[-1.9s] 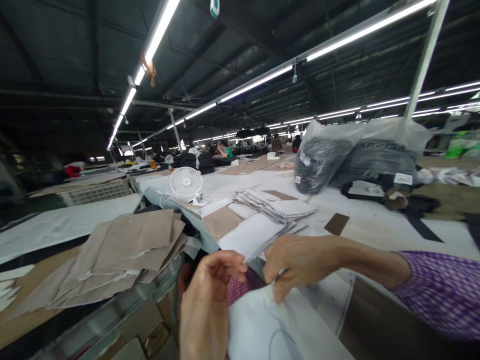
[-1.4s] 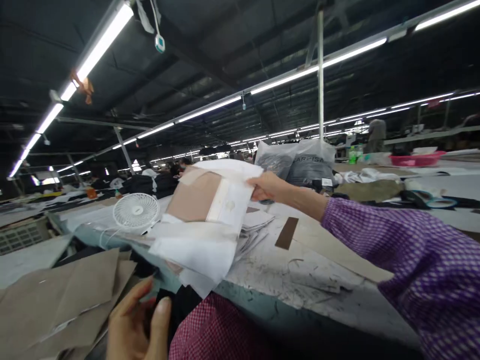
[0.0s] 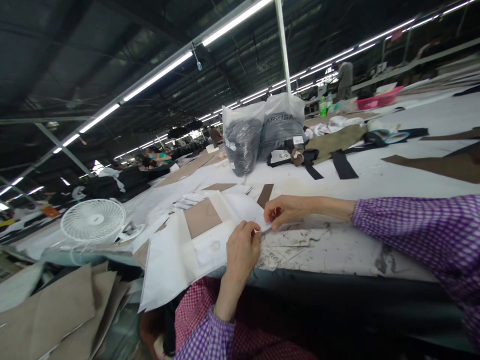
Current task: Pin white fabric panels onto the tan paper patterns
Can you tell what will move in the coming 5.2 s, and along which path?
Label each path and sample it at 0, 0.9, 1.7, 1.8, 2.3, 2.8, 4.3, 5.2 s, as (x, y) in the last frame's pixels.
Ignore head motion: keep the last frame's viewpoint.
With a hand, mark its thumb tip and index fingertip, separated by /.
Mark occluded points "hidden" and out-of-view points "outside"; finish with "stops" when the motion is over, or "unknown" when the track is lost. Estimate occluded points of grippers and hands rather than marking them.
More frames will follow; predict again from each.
left hand: (256, 233)/(261, 232) (261, 226)/(262, 231) (261, 227)/(260, 233) (261, 227)/(259, 234) (261, 230)/(260, 235) (258, 227)/(261, 225) (250, 242)/(252, 245) (252, 238)/(258, 239)
right hand: (273, 227)/(271, 224) (270, 222)/(275, 226) (270, 224)/(274, 225) (270, 224)/(273, 224) (273, 226)/(271, 216) (273, 230)/(277, 229) (263, 239)/(274, 230) (263, 244)/(266, 239)

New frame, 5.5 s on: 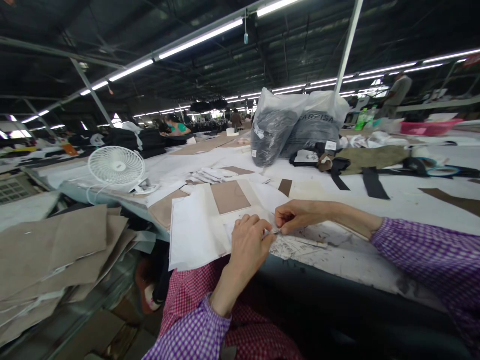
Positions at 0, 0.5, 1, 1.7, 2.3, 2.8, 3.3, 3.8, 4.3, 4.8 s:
white and tan fabric panel: (229, 218) (228, 217) (228, 216) (229, 217) (230, 216) (236, 207) (249, 209) stops
left hand: (273, 235)/(271, 233) (268, 227)/(269, 234) (264, 229)/(267, 231) (256, 232)/(258, 239) (249, 234)/(250, 240) (257, 226)/(258, 231) (269, 223)/(275, 223) (268, 232)/(268, 235) (262, 230)/(264, 237) (255, 244)/(254, 242)
right hand: (282, 234)/(283, 228) (279, 229)/(282, 228) (274, 230)/(280, 228) (262, 232)/(281, 227) (257, 235)/(278, 228) (282, 183)/(287, 189) (283, 228)/(284, 222) (281, 229)/(283, 221) (271, 231)/(281, 222) (270, 231)/(281, 222)

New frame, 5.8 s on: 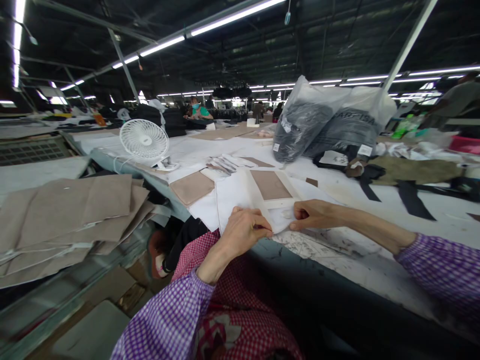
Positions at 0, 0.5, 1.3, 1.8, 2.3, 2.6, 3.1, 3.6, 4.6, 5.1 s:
white and tan fabric panel: (271, 203) (271, 203) (267, 204) (263, 202) (273, 201) (279, 203) (279, 203) (280, 202) (284, 198) (285, 199)
left hand: (273, 233)/(272, 235) (265, 227)/(267, 232) (264, 228)/(266, 233) (265, 228)/(266, 233) (278, 226)/(281, 232) (285, 226)/(286, 233) (280, 236)/(284, 234) (275, 231)/(275, 238) (281, 224)/(284, 229) (281, 225)/(284, 229)
right hand: (290, 226)/(302, 220) (290, 227)/(303, 221) (280, 232)/(289, 225) (273, 228)/(285, 221) (293, 216)/(300, 215) (290, 234)/(293, 229) (288, 232)/(291, 230) (279, 232)/(290, 229) (295, 226)/(296, 222) (294, 222)/(292, 223)

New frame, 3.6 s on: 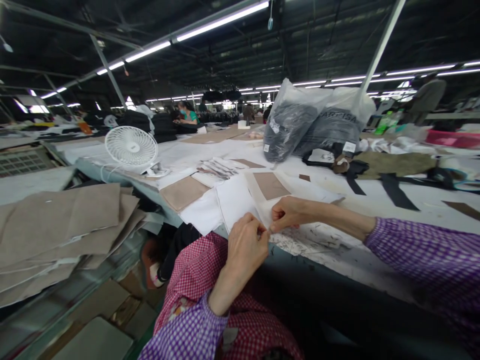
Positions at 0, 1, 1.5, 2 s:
left hand: (266, 231)/(267, 237) (272, 223)/(275, 228) (272, 224)/(275, 228) (258, 224)/(260, 216)
right hand: (270, 231)/(281, 227) (285, 224)/(286, 220) (285, 220)/(283, 222) (277, 225)/(282, 223)

